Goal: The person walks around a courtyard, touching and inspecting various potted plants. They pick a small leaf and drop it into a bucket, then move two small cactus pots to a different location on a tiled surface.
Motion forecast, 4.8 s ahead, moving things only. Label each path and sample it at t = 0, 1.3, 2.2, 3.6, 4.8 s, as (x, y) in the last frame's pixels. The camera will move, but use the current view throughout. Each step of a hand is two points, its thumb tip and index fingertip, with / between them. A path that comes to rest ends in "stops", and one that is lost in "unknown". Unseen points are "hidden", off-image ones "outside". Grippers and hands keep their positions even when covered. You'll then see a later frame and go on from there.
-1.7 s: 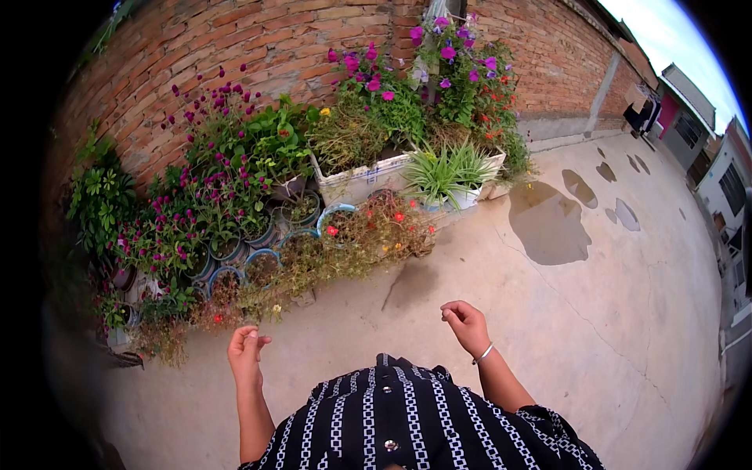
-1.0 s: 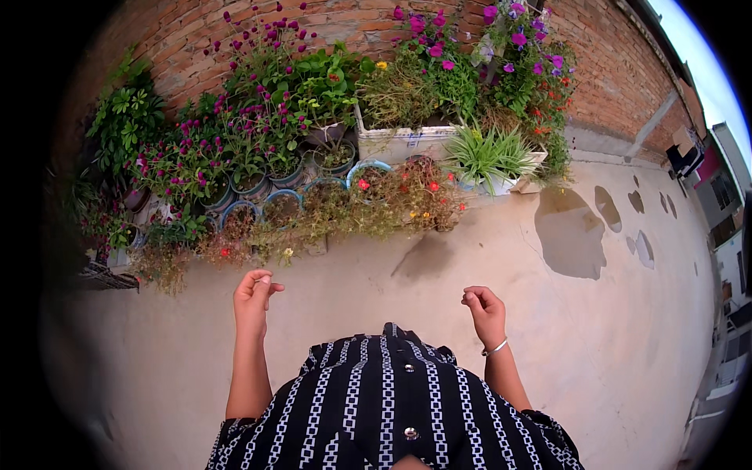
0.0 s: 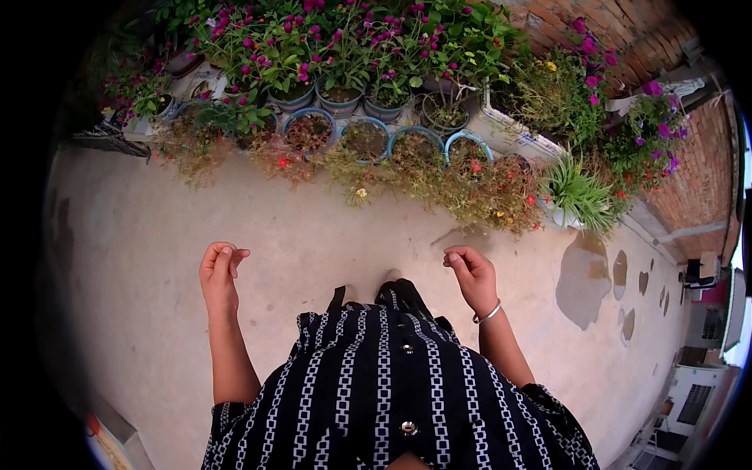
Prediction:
left hand: (226, 246)/(233, 251) (408, 184)/(409, 184) (399, 182)/(398, 181) (409, 155)/(407, 158) (410, 156)/(407, 161)
right hand: (451, 256)/(448, 253) (425, 179)/(426, 176) (421, 188)/(420, 189) (413, 175)/(414, 179) (406, 179)/(407, 181)

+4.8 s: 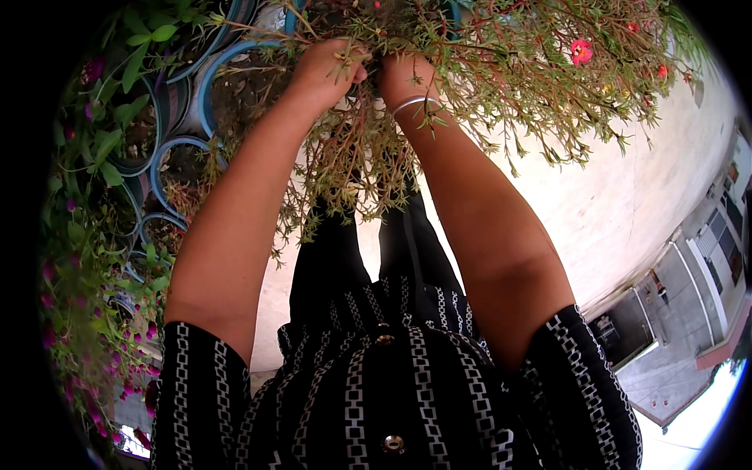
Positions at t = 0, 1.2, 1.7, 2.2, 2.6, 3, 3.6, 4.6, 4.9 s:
small bunch of green weeds and leaves: hidden (352, 274) (309, 358) (288, 134) (308, 59) (303, 69) (292, 91) (406, 13) outside
left hand: (361, 52)/(364, 60) (337, 256)/(338, 228) (303, 345)/(309, 331) (272, 125)/(286, 112) (299, 46)/(307, 38) (294, 48)/(300, 40) (278, 80)/(303, 84) outside/(428, 9) outside
right hand: (385, 72)/(390, 68) (374, 296)/(357, 275) (315, 367)/(302, 362) outside (370, 2)/outside outside (300, 74)/(318, 74) outside outside

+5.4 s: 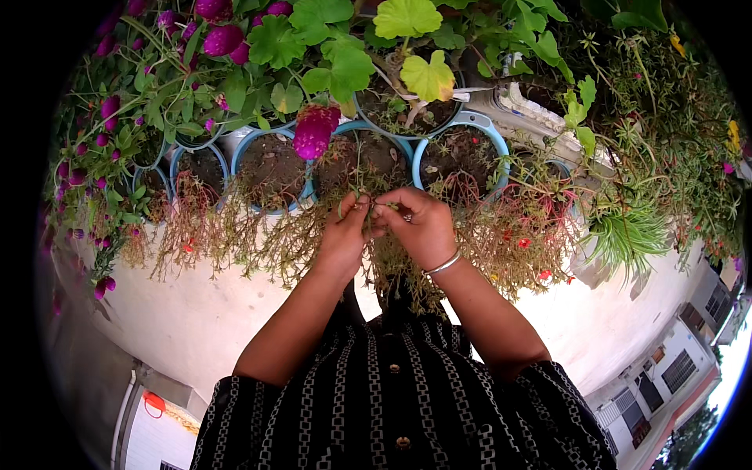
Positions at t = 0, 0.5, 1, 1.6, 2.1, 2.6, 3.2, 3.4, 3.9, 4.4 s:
small bunch of green weeds and leaves: (363, 202) (262, 201) (262, 191) (271, 191) (275, 233) (305, 207) (346, 88) hidden hidden hidden
left hand: (361, 200)/(366, 199) (263, 199)/(275, 197) (264, 188)/(274, 185) (273, 187)/(281, 186) (276, 229)/(288, 222) (307, 199)/(319, 195) (343, 74)/(353, 73) (316, 67)/(325, 63) (351, 79)/(357, 73) (383, 69)/(387, 48)
right hand: (384, 211)/(385, 202) (295, 185)/(294, 170) (340, 153)/(354, 147) (333, 157)/(337, 154) (288, 242)/(280, 234) (436, 155)/(434, 147) (409, 109)/(413, 103) (421, 109)/(425, 98) (434, 101)/(444, 97) (437, 83)/(445, 75)

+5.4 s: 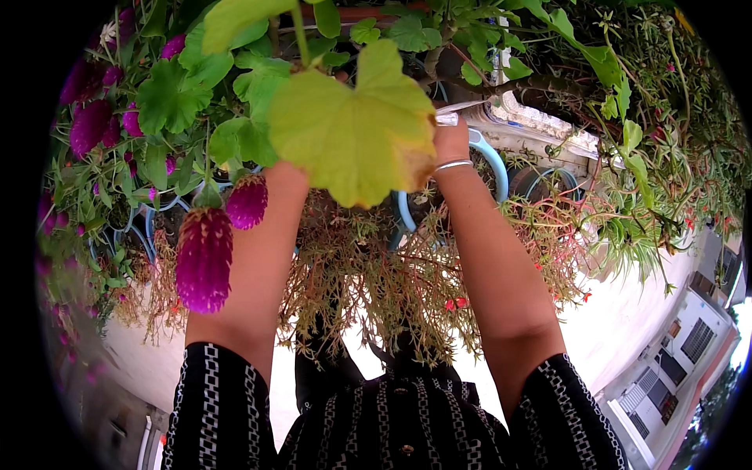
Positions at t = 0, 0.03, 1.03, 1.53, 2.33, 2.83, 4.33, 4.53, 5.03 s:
small bunch of green weeds and leaves: hidden hidden (332, 336) (245, 425) (166, 323) (166, 318) (166, 389) (163, 410) (159, 421)
left hand: (343, 97)/(339, 78) (342, 100)/(338, 81) (343, 331)/(354, 311) (229, 404)/(230, 393) (155, 315)/(158, 312) (156, 309)/(160, 307) (155, 375)/(156, 372) (155, 398)/(155, 395) (151, 415)/(151, 415)
right hand: (411, 124)/(413, 117) (411, 124)/(413, 117) (347, 346)/(337, 338) (245, 434)/(218, 428) (191, 187)/(195, 177) (188, 167)/(195, 159) (161, 389)/(155, 385) (164, 417)/(153, 412) (157, 431)/(150, 428)

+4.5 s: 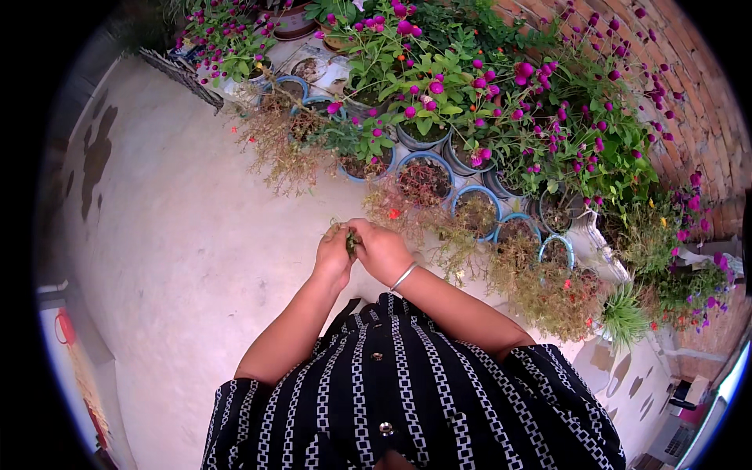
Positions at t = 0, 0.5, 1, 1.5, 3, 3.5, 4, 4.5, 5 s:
small bunch of green weeds and leaves: (351, 241) (262, 256) (221, 185) (254, 126) (120, 109) (102, 101) (113, 66) (144, 33) hidden
left hand: (345, 227)/(352, 225) (260, 242)/(265, 241) (221, 177)/(225, 174) (255, 117)/(258, 118) (121, 104)/(125, 100) (104, 98)/(106, 96) (114, 62)/(116, 63) (144, 27)/(148, 28) (154, 32)/(158, 35)
right hand: (358, 243)/(352, 227) (295, 251)/(286, 239) (261, 137)/(262, 136) (345, 108)/(343, 110) (138, 87)/(138, 92) (114, 89)/(114, 93) (120, 55)/(120, 59) (147, 28)/(149, 31) (153, 25)/(157, 25)

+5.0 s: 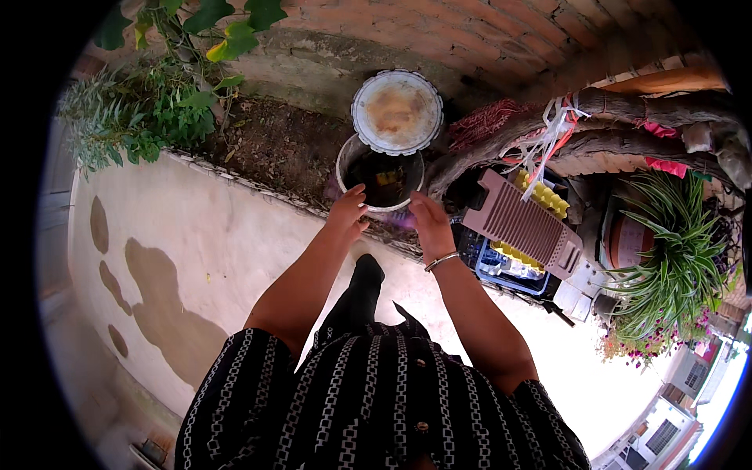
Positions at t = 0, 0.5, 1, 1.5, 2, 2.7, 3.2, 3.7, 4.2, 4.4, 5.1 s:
left hand: (357, 186)/(360, 187) (411, 244)/(441, 233) (549, 393)/(553, 383) (587, 371)/(586, 371) (611, 341)/(611, 340) (649, 334)/(649, 333) (654, 334)/(655, 330) (723, 308)/(724, 298) (686, 231)/(696, 212) (678, 225)/(682, 208) (669, 206)/(668, 193)
right hand: (411, 204)/(412, 193) (450, 275)/(479, 242) (515, 432)/(514, 420) (566, 431)/(562, 422) (603, 391)/(602, 385) (635, 376)/(634, 372) (657, 357)/(657, 349) (692, 295)/(689, 284) (684, 234)/(674, 226) (679, 221)/(671, 214) (677, 230)/(674, 221)

